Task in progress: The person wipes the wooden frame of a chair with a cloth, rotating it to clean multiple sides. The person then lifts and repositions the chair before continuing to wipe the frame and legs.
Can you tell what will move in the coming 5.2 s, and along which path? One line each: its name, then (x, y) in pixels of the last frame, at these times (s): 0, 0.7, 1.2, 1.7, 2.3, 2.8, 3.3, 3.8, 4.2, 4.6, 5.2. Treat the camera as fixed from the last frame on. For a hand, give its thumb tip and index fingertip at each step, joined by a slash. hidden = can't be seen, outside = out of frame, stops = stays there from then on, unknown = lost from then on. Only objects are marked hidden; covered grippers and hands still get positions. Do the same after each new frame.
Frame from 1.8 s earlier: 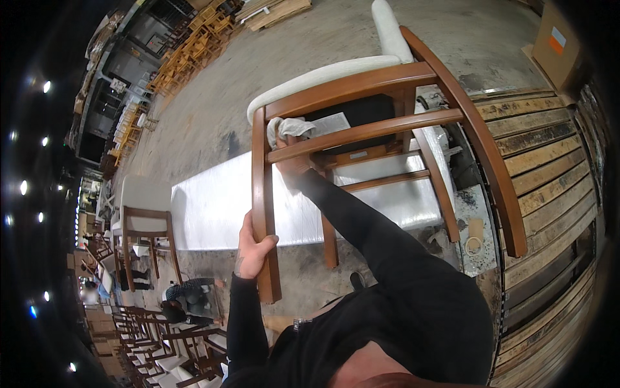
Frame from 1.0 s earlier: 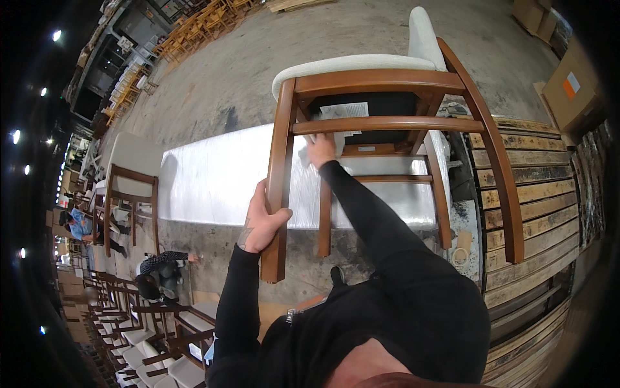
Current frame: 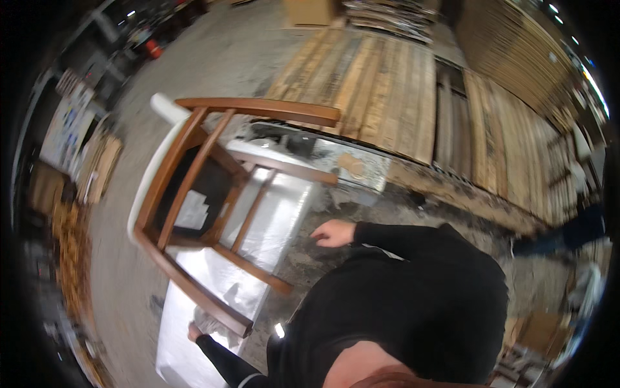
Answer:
wooden chair with white upholstery: (205, 184) (189, 185) (191, 174) (273, 36) (360, 0) (342, 6) (134, 246) stops
left hand: (185, 311)/(190, 311) (139, 236)/(148, 238) (146, 240)/(153, 250) (165, 123)/(153, 127) (311, 43)/(307, 35) (334, 53)/(331, 50) (303, 321)/(314, 326) (384, 335)/(386, 332) outside outside outside
right hand: (318, 245)/(313, 238) (184, 103)/(201, 102) (179, 111)/(198, 109) (300, 4)/(300, 19) (405, 25)/(407, 30) (412, 43)/(415, 41) (315, 118)/(318, 123) (290, 263)/(287, 268) (223, 346)/(225, 343) outside outside

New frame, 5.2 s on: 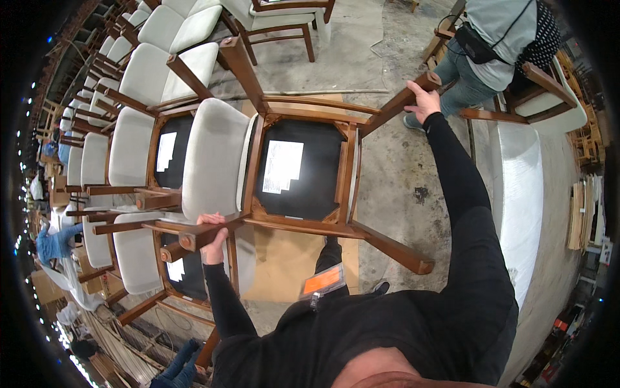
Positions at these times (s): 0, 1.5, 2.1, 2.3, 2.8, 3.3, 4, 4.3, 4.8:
grey wiping cloth: (500, 290) (500, 290) (500, 290) (500, 290) (489, 335) (508, 330) (555, 332) (556, 316) (545, 340)
wooden chair with white upholstery: (295, 173) (506, 316) (524, 329) (531, 343) (538, 342) (519, 321) (522, 308) (533, 304) (538, 296)
right hand: (410, 79)/(415, 81) (574, 323)/(572, 308) (571, 288)/(569, 275) (496, 286)/(507, 271) (496, 335)/(495, 328) (512, 326)/(510, 319) (555, 333)/(562, 332) (555, 329)/(564, 322) (541, 350)/(550, 345)

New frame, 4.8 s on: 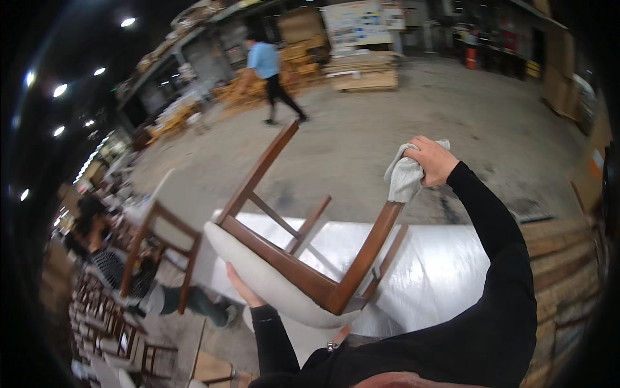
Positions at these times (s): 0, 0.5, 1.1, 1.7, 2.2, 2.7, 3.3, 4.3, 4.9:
grey wiping cloth: (407, 173) (493, 305) (480, 381) (514, 198) (556, 298) (535, 339) (509, 223) (511, 210) (464, 213)
wooden chair with white upholstery: (291, 267) (363, 224) (375, 233) (367, 226) (433, 232) (443, 231) (441, 228) (437, 233) (438, 233)
left hand: (224, 266)/(236, 252) (320, 166)/(340, 165) (282, 266)/(280, 249) (360, 295)/(352, 292) (388, 230)/(395, 233) (380, 252)/(370, 243) (361, 313)/(356, 289) (368, 334)/(362, 296) (374, 323)/(362, 289)
right hand: (420, 178)/(407, 159) (500, 316)/(514, 292) (486, 375)/(498, 358) (525, 194)/(522, 182) (563, 298)/(567, 292) (545, 331)/(556, 311) (512, 216)/(520, 191) (498, 204)/(493, 185) (455, 200)/(453, 190)

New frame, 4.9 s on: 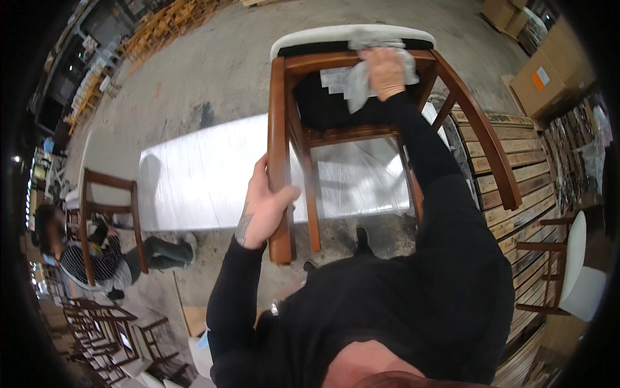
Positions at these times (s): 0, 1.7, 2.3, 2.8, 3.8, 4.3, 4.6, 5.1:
grey wiping cloth: (373, 70) (279, 114) (307, 168) (287, 147) (417, 201) (417, 198) (379, 125) (323, 124)
left hand: (293, 187)/(274, 155) (243, 132)/(242, 102) (298, 152)/(268, 120) (301, 156)/(274, 123) (280, 176)/(283, 130) (278, 181)/(255, 138) (285, 182)/(261, 135) (297, 176)/(266, 131)
right hand: (363, 61)/(357, 51) (265, 104)/(258, 111) (297, 141)/(289, 146) (285, 153)/(293, 137) (404, 196)/(414, 186) (412, 199)/(414, 189) (378, 129)/(384, 116) (320, 134)/(324, 117)

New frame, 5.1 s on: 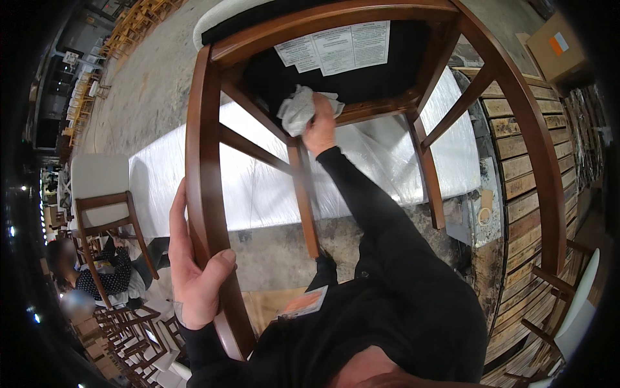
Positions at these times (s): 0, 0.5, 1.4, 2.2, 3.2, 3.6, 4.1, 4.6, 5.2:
grey wiping cloth: (303, 110) (281, 90) (250, 49) (274, 41) (259, 97) (288, 124) (275, 125) (301, 178) (429, 129)
left hand: (228, 260)/(187, 180) (230, 246)/(189, 177) (224, 249)/(189, 173) (226, 226)/(189, 170) (207, 225)/(149, 160) (227, 242)/(162, 160) (225, 239)/(169, 160) (223, 235)/(171, 156) (229, 241)/(177, 159)
right hand: (302, 122)/(303, 100) (297, 109)/(290, 80) (243, 53)/(228, 42) (254, 37)/(254, 17) (225, 111)/(235, 80) (258, 111)/(263, 103) (274, 128)/(280, 110) (302, 178)/(307, 164) (425, 125)/(436, 120)

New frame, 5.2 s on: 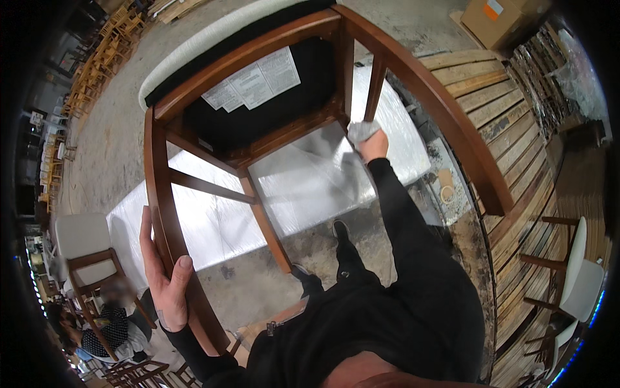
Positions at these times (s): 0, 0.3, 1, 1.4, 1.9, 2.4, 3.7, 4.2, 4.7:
grey wiping cloth: (361, 133) (330, 130) (240, 103) (319, 7) (219, 89) (201, 131) (312, 114) (318, 112) (328, 52)
left hand: (189, 259)/(145, 207) (187, 256)/(154, 223) (196, 287)/(158, 244) (200, 286)/(160, 242) (198, 284)/(159, 239) (201, 301)/(157, 246) (200, 291)/(158, 249) (198, 290)/(157, 249) (200, 295)/(164, 241)
right hand: (357, 130)/(367, 123) (336, 126)/(340, 106) (244, 117)/(262, 92) (278, 36)/(305, 15) (226, 92)/(216, 85) (202, 129)/(199, 114) (315, 121)/(312, 113) (323, 119)/(322, 110) (326, 38)/(312, 32)

